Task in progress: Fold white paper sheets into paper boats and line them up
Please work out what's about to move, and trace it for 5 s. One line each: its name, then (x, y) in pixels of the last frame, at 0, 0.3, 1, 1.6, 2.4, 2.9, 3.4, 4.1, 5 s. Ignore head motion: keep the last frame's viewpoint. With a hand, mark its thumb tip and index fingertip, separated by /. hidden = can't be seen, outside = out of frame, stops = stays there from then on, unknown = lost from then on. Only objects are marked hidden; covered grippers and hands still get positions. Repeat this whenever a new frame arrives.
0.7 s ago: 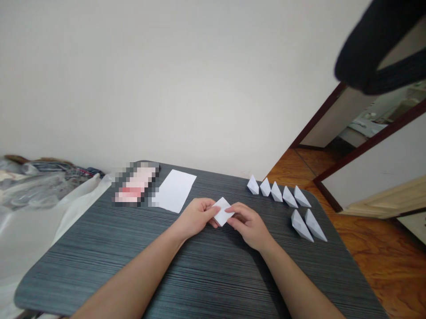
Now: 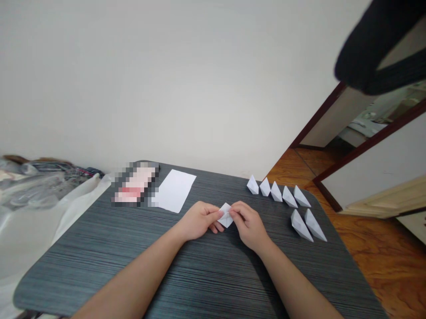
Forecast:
left hand: (226, 213)/(228, 223) (224, 209)/(228, 218) (227, 217)/(231, 216) (225, 215)/(228, 218) (224, 212)/(226, 218) (224, 211)/(228, 214) (222, 208)/(225, 211) (224, 212)/(226, 220) (224, 212)/(225, 219)
right hand: (233, 212)/(229, 217) (235, 211)/(232, 215) (236, 208)/(233, 212) (234, 210)/(232, 211) (230, 215)/(226, 218) (229, 215)/(225, 218) (229, 212)/(231, 207) (234, 210)/(231, 219) (232, 212)/(233, 221)

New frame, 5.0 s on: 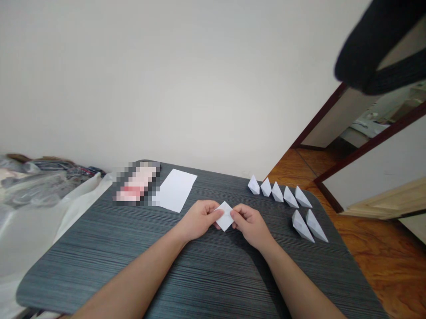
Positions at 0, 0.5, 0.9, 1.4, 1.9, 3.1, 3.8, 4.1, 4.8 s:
right hand: (232, 212)/(233, 221) (232, 214)/(235, 223) (235, 211)/(238, 221) (235, 210)/(236, 221) (232, 214)/(234, 225) (233, 214)/(228, 206) (229, 217)/(222, 211) (235, 215)/(225, 213) (231, 218)/(226, 220)

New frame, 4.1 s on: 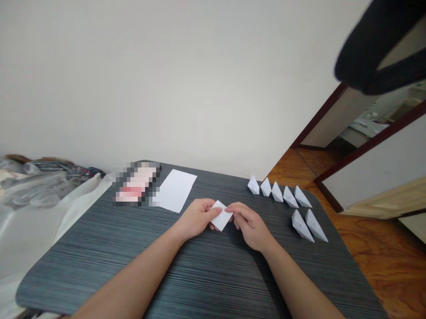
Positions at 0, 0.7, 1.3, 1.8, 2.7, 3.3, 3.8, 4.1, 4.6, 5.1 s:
white folded paper boat: (220, 215) (221, 213) (223, 212) (224, 212) (223, 212) (221, 212) (225, 208) (226, 208) (224, 211) (223, 216)
right hand: (235, 215)/(225, 212) (231, 217)/(226, 220) (232, 213)/(232, 217) (231, 214)/(229, 210) (230, 213)/(234, 225) (227, 217)/(229, 227) (231, 212)/(235, 223) stops

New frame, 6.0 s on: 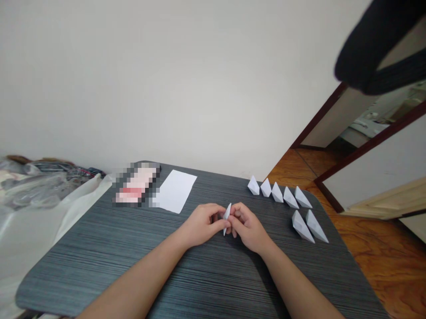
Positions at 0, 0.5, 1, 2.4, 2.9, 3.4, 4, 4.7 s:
left hand: (229, 222)/(230, 223) (226, 212)/(228, 205) (227, 214)/(229, 211) (229, 224)/(228, 232) (229, 220)/(228, 228) (224, 211)/(224, 219) (227, 215)/(224, 221) (226, 214)/(225, 225)
right hand: (229, 217)/(231, 217) (233, 213)/(228, 205) (232, 217)/(226, 212) (230, 216)/(231, 222) (231, 216)/(231, 223) (230, 216)/(231, 221) (231, 215)/(234, 224) (229, 217)/(229, 222)

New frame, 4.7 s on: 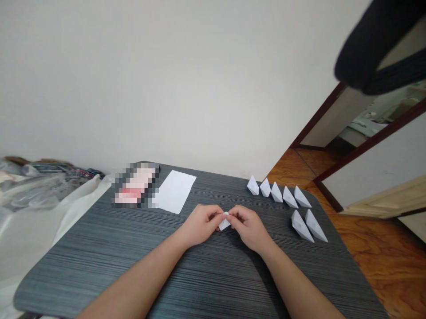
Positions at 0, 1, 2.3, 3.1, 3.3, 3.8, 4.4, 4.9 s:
white folded paper boat: (225, 221) (226, 204) (227, 211) stops
left hand: (226, 214)/(225, 225) (213, 197)/(212, 199) (223, 216)/(228, 217) (226, 214)/(227, 220) (225, 214)/(226, 225) (227, 219)/(226, 228) stops
right hand: (229, 217)/(229, 222) (241, 205)/(238, 206) (236, 213)/(231, 217) (233, 213)/(230, 217) (234, 211)/(232, 216) (231, 214)/(230, 223) (232, 213)/(231, 222) (230, 215)/(227, 220)

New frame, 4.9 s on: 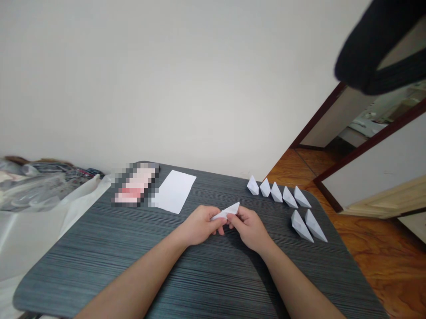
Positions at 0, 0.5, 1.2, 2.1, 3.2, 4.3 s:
left hand: (226, 220)/(226, 229) (225, 217)/(223, 231) (225, 215)/(224, 229) (221, 210)/(224, 214) (223, 215)/(225, 222) (220, 212)/(220, 221)

